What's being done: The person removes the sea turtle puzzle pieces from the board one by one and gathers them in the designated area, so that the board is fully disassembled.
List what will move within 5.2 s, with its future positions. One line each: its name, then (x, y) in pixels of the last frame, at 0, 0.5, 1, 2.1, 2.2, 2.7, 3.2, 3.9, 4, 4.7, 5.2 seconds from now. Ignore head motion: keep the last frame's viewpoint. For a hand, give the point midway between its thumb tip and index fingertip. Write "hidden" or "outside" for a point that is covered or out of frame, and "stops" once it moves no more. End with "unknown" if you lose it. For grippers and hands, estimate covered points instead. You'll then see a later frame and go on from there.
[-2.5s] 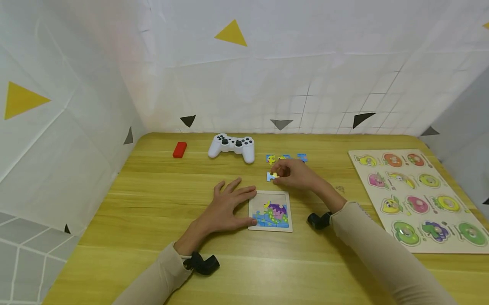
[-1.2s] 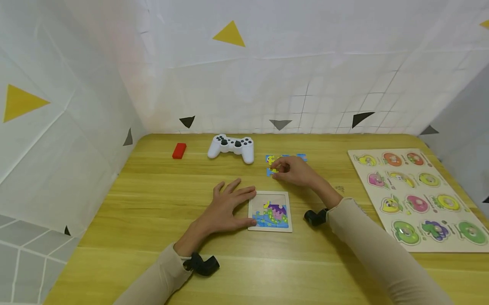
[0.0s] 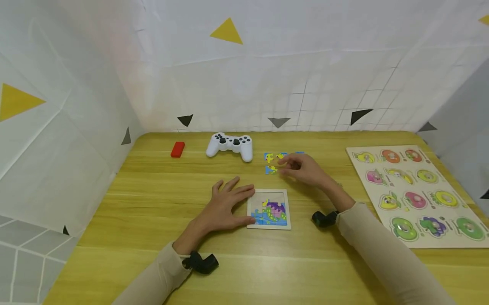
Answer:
right hand: (285, 169) (287, 179) (282, 193) (274, 204) (274, 205) (275, 203) (276, 203) (276, 203) (276, 203) (272, 202) (273, 198)

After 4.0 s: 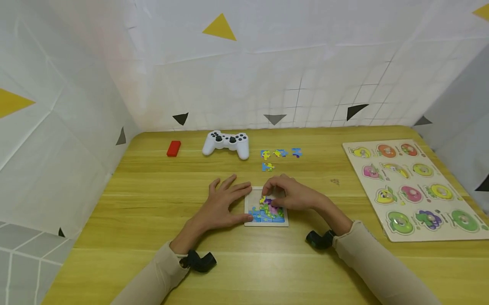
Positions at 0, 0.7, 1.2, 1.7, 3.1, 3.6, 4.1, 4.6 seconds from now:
yellow, green and purple puzzle piece: (265, 204) (264, 201) (265, 199) (277, 184) (284, 168) stops
right hand: (273, 200) (269, 199) (270, 195) (282, 180) (288, 169) (287, 167) stops

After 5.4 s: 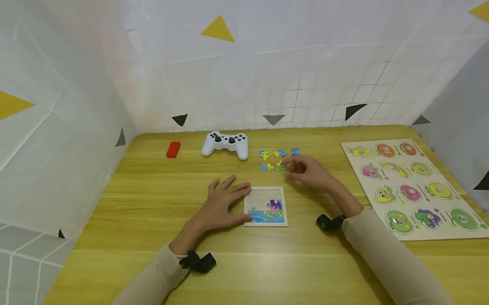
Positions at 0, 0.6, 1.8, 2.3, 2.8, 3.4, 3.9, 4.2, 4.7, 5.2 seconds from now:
purple and pink puzzle piece: (275, 205) (275, 205) (275, 205) (275, 205) (275, 204) (275, 203) (278, 195) (286, 189) (297, 179) (299, 173)
right hand: (289, 171) (286, 188) (279, 207) (278, 207) (278, 206) (279, 206) (283, 197) (290, 191) (301, 181) (303, 174)

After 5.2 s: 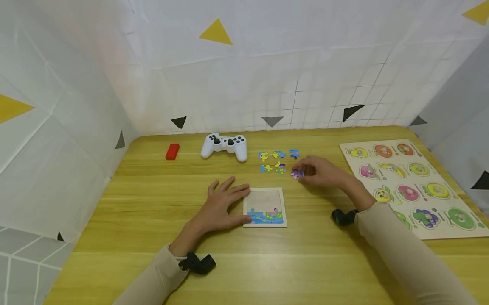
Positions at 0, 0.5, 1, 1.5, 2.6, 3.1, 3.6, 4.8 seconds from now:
right hand: (302, 175) (301, 170) (301, 167) (301, 167) (291, 174) (272, 201) (263, 217) (262, 219)

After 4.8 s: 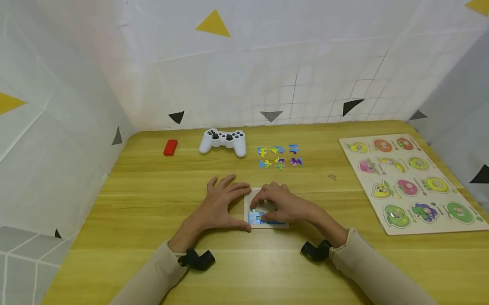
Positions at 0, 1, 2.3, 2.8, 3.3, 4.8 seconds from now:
blue corner puzzle piece: (255, 217) (255, 215) (263, 196) (266, 182) stops
right hand: (262, 215) (258, 214) (267, 191) (271, 177) (269, 180) (268, 180)

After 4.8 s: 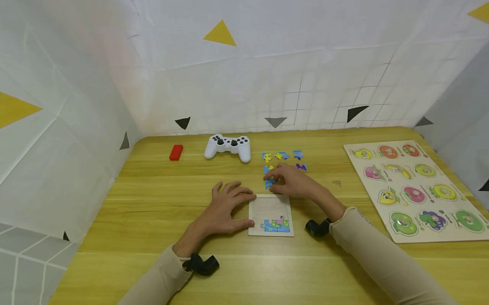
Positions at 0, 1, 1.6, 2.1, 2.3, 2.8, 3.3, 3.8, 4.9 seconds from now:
blue and green puzzle piece: (270, 226) (270, 226) (270, 226) (270, 226) (270, 226) (271, 225) (271, 224) (270, 222) (286, 186)
right hand: (272, 185) (274, 184) (275, 204) (278, 220) (277, 220) (275, 221) (276, 221) (275, 222) (295, 185)

